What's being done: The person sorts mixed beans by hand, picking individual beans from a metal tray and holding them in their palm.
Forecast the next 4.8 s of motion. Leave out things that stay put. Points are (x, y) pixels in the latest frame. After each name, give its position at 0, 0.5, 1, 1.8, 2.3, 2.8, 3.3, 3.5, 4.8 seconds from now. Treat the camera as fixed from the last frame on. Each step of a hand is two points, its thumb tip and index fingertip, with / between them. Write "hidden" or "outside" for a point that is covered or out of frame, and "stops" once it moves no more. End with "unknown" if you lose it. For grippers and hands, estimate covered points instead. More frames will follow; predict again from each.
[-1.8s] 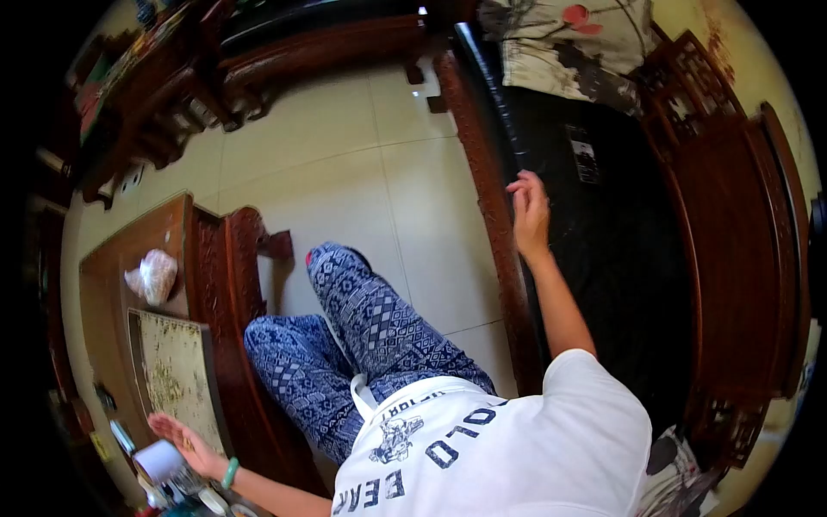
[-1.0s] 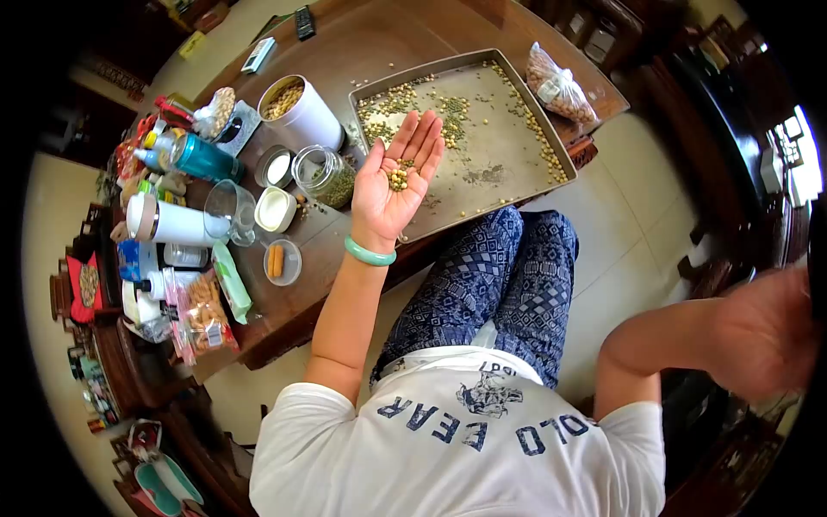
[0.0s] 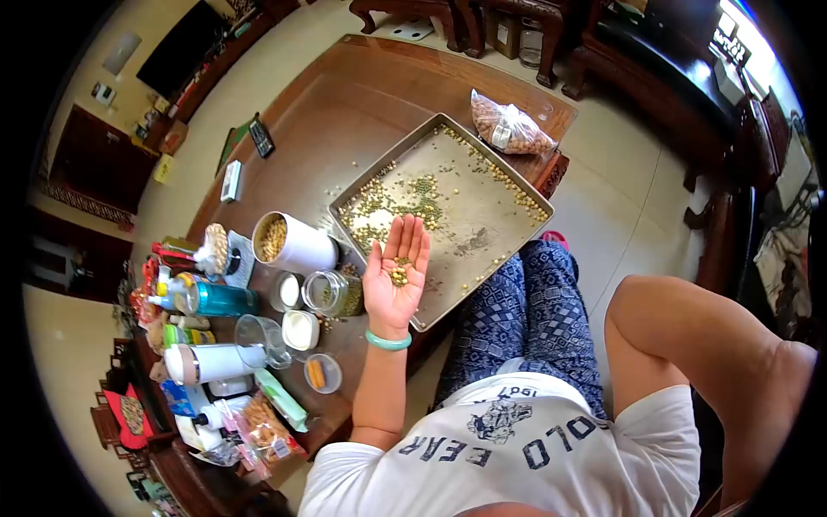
left hand: (374, 240)/(396, 218) (380, 242)/(399, 220) (379, 243)/(396, 221) (376, 248)/(388, 218) (361, 246)/(373, 211) (363, 232)/(395, 198) (358, 238)/(386, 205) (356, 237)/(380, 205) (362, 237)/(377, 213)

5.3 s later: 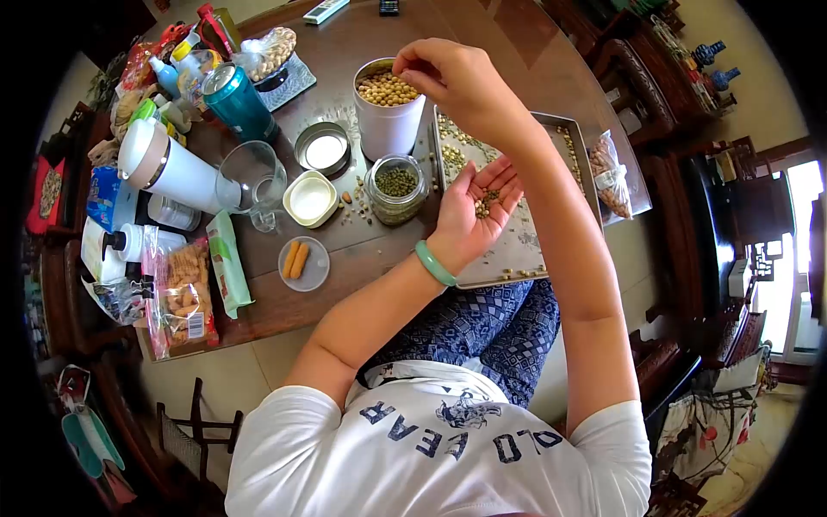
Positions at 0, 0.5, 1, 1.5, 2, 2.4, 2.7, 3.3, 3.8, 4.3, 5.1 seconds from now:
left hand: (465, 162)/(507, 158) (461, 155)/(504, 141) (464, 151)/(518, 143) (462, 152)/(523, 147) (458, 152)/(518, 145) (465, 154)/(526, 150) (460, 154)/(523, 146) (454, 154)/(499, 156) (464, 153)/(527, 146) (463, 154)/(530, 151) (460, 157)/(520, 155)
right hand: (407, 75)/(401, 66) (499, 107)/(489, 88) (498, 191)/(501, 172) (500, 187)/(504, 177) (505, 217)/(511, 206) (499, 218)/(507, 204) (506, 199)/(513, 180) (454, 88)/(458, 57) (503, 212)/(494, 188) (502, 217)/(500, 199) (532, 184)/(516, 182)

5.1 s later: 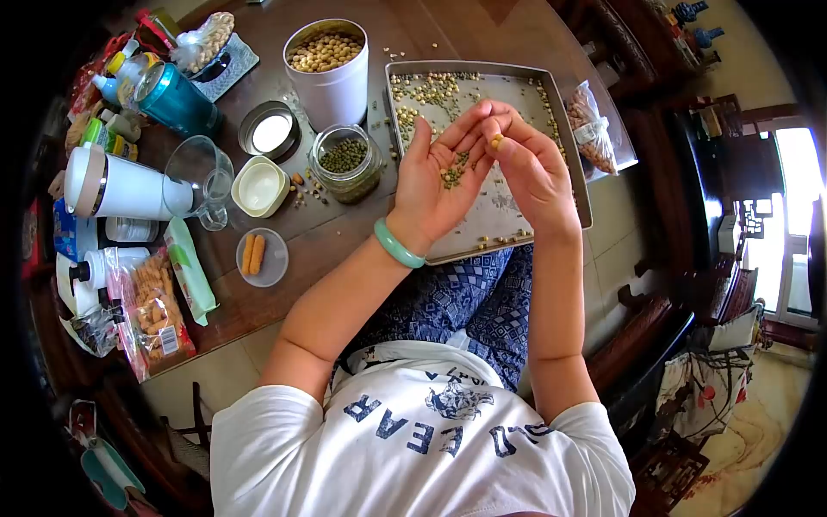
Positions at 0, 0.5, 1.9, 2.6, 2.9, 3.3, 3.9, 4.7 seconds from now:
handful of mixed yellow and green beans: (454, 172) (455, 170) (448, 173) (447, 181) (451, 183) (454, 178) (397, 191) (303, 144)
left hand: (417, 118)/(484, 109) (417, 118)/(475, 119) (409, 109)/(489, 98) (418, 111)/(497, 108) (426, 118)/(503, 118) (432, 122)/(495, 117) (366, 133)/(408, 109) (220, 112)/(297, 55)
right hand: (500, 142)/(481, 141) (342, 32)/(340, 19) (463, 170)/(466, 154) (461, 186)/(461, 170) (461, 181)/(463, 164) (467, 176)/(472, 159) (389, 18)/(392, 4) (390, 113)/(380, 98)

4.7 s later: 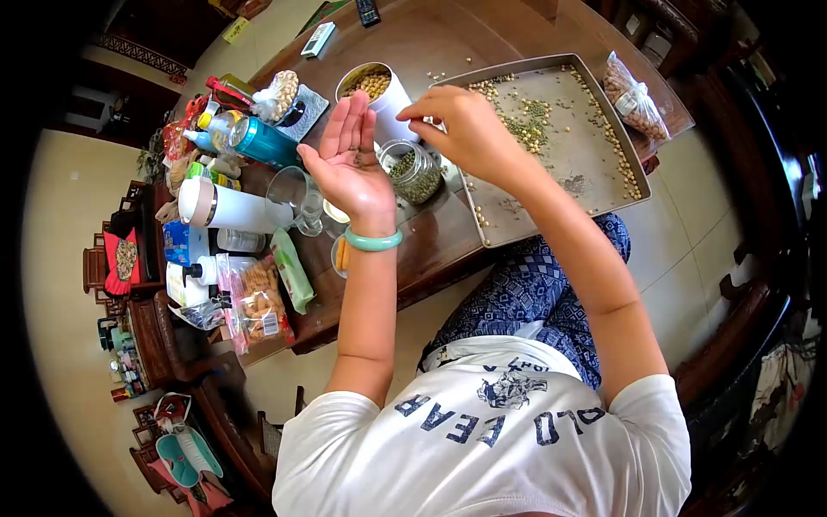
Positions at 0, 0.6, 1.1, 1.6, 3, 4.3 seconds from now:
left hand: (295, 147)/(340, 100) (332, 128)/(344, 100) (375, 144)/(355, 101) (386, 142)/(372, 99) (487, 116)/(478, 82) (460, 113)/(506, 101)
right hand: (417, 125)/(407, 116) (456, 164)/(447, 154) (483, 171)/(476, 160) (497, 178)/(488, 168) (506, 137)/(506, 115) (517, 110)/(502, 104)

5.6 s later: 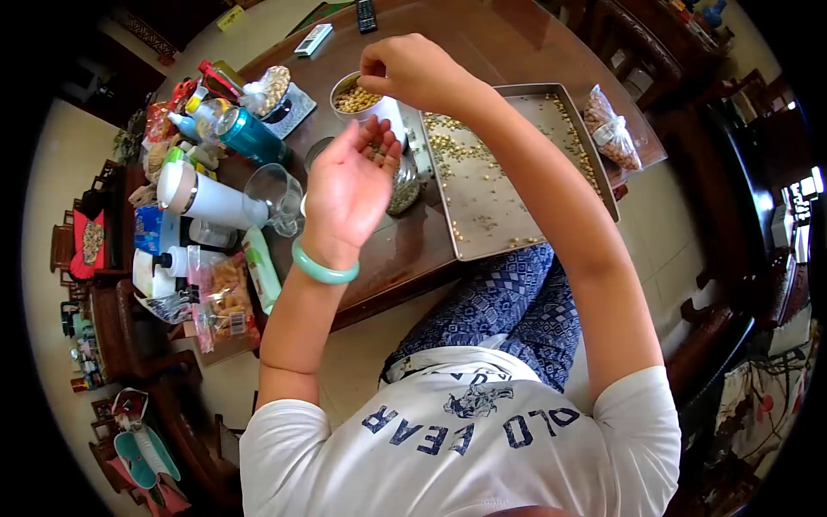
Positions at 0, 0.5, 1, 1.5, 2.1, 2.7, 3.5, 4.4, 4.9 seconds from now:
small pinch of mixed beans: (379, 150) (354, 154) hidden hidden hidden hidden hidden hidden hidden
handful of mixed yellow and green beans: hidden (510, 158) (510, 158) (510, 158) (510, 158) (499, 142) hidden (481, 154) (477, 157)
left hand: (351, 120)/(374, 119) (307, 140)/(350, 124) (308, 153)/(338, 124) (309, 162)/(338, 114) (474, 168)/(480, 148) (496, 126)/(498, 110) (496, 126)/(523, 122) (472, 126)/(504, 108) (465, 126)/(494, 108)
right hand: (367, 81)/(374, 72) (443, 86)/(439, 71) (549, 167)/(546, 156) (566, 203)/(563, 192) (553, 201)/(565, 172) (491, 152)/(507, 139) (490, 154)/(492, 148) (500, 160)/(500, 144) (495, 158)/(485, 141)

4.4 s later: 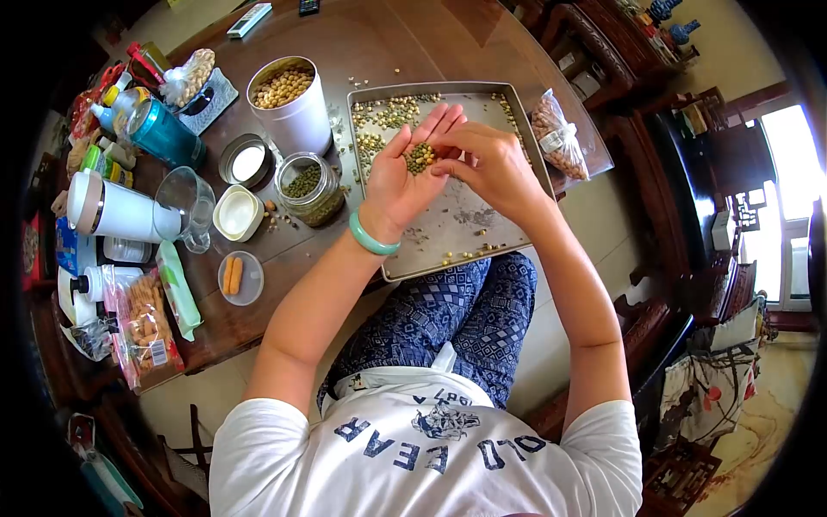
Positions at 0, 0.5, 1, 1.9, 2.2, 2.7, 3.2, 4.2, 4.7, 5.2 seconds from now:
handful of mixed yellow and green beans: (419, 159) (413, 162) (408, 156) (405, 150) (408, 150) (407, 151) (405, 154) (407, 150) (403, 147) (400, 149)
left hand: (411, 126)/(451, 108) (402, 126)/(438, 106) (398, 122)/(435, 101) (384, 121)/(408, 108) (384, 125)/(413, 107) (385, 113)/(427, 91) (387, 114)/(428, 89) (381, 118)/(412, 102) (379, 117)/(412, 94) (380, 115)/(415, 87)
right hand: (441, 169)/(442, 150) (435, 166)/(424, 146) (423, 161)/(420, 145) (301, 74)/(296, 54) (365, 63)/(355, 47) (429, 151)/(422, 134) (418, 150)/(406, 129) (354, 60)/(355, 44) (397, 82)/(393, 62) (422, 139)/(416, 127)

